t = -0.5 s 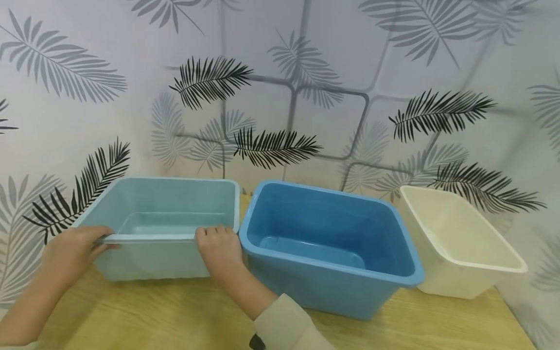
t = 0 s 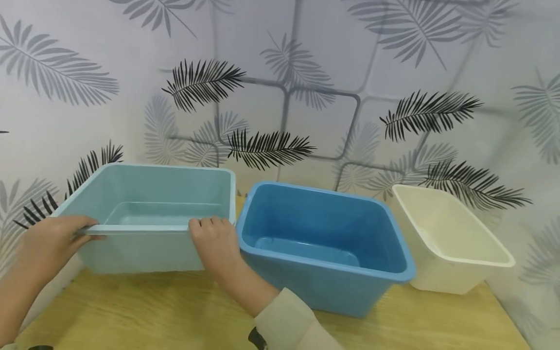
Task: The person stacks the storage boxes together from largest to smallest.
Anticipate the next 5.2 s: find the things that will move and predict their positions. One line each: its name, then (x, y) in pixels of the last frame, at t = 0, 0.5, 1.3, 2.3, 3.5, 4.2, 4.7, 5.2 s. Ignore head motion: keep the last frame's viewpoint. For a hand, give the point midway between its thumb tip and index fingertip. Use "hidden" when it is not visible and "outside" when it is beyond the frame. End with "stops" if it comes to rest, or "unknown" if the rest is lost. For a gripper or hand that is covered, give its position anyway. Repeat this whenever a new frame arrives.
light teal storage box: (153, 216) (149, 201) (154, 181) (182, 165) (242, 172) (278, 175) (302, 177) (318, 183)
left hand: (115, 229) (108, 214) (109, 191) (132, 172) (198, 175) (234, 177) (256, 180) (273, 186)
right hand: (211, 226) (214, 213) (218, 198) (244, 183) (297, 185) (329, 189) (351, 192) (370, 198)

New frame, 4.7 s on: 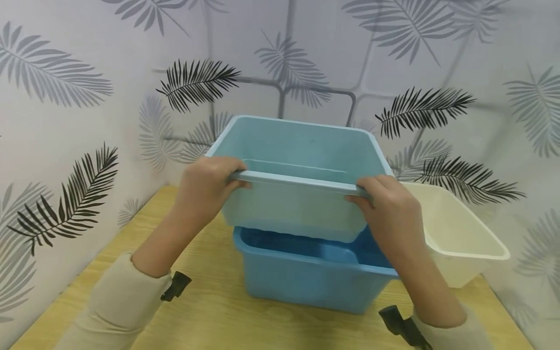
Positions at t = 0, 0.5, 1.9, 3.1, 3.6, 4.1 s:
light teal storage box: (298, 177) (314, 182) (322, 202) (323, 210) (323, 214) (322, 215)
left hand: (252, 180) (270, 186) (284, 210) (286, 221) (286, 228) (287, 233)
right hand: (348, 191) (366, 197) (375, 222) (371, 233) (370, 239) (369, 244)

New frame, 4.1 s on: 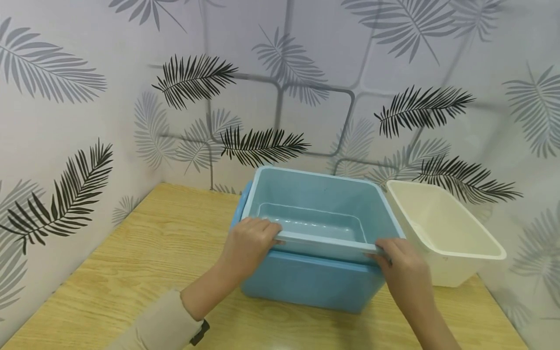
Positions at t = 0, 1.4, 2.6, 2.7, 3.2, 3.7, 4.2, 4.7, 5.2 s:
left hand: (284, 233) (282, 237) (284, 245) (284, 244) (284, 242) (289, 241) (313, 246) (347, 251) (386, 264)
right hand: (366, 244) (362, 251) (359, 255) (358, 255) (356, 253) (358, 251) (383, 254) (406, 258) (426, 260)

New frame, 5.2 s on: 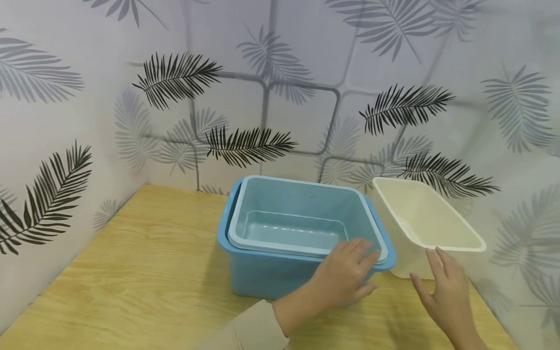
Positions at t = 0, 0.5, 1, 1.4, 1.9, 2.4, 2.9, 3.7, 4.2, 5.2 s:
cream storage box: (426, 225) (426, 225) (426, 225) (426, 225) (426, 225) (426, 225) (429, 230) (430, 234) (430, 236) (433, 240)
left hand: (372, 261) (401, 269) (408, 277) (396, 273) (397, 270) (399, 270) (402, 269) (401, 266) (402, 265) (410, 270)
right hand: (410, 256) (417, 255) (414, 252) (410, 252) (409, 251) (410, 254) (412, 258) (413, 263) (416, 267) (421, 274)

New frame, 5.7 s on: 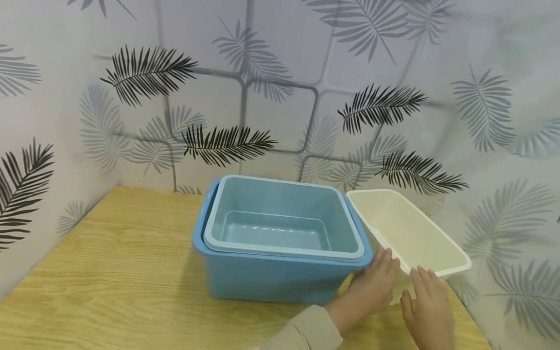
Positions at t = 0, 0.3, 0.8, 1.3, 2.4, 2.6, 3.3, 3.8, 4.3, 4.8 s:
cream storage box: (407, 240) (406, 240) (407, 242) (406, 242) (409, 245) (411, 247) (414, 251) stops
right hand: (400, 273) (398, 272) (403, 275) (409, 276) (402, 274) (409, 275) (426, 278) (438, 281) (425, 276) (434, 278)

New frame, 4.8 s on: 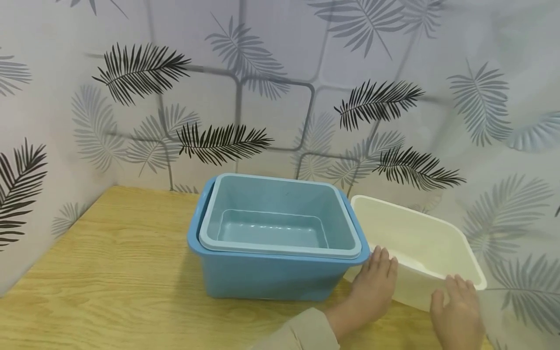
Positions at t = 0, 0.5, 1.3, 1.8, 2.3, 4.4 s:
cream storage box: (414, 251) (415, 252) (421, 259) (433, 265) (452, 261) (466, 211)
left hand: (385, 265) (385, 263) (378, 270) (388, 271) (399, 258) (403, 201)
right hand: (432, 275) (426, 267) (453, 287) (476, 295) (491, 293) unknown

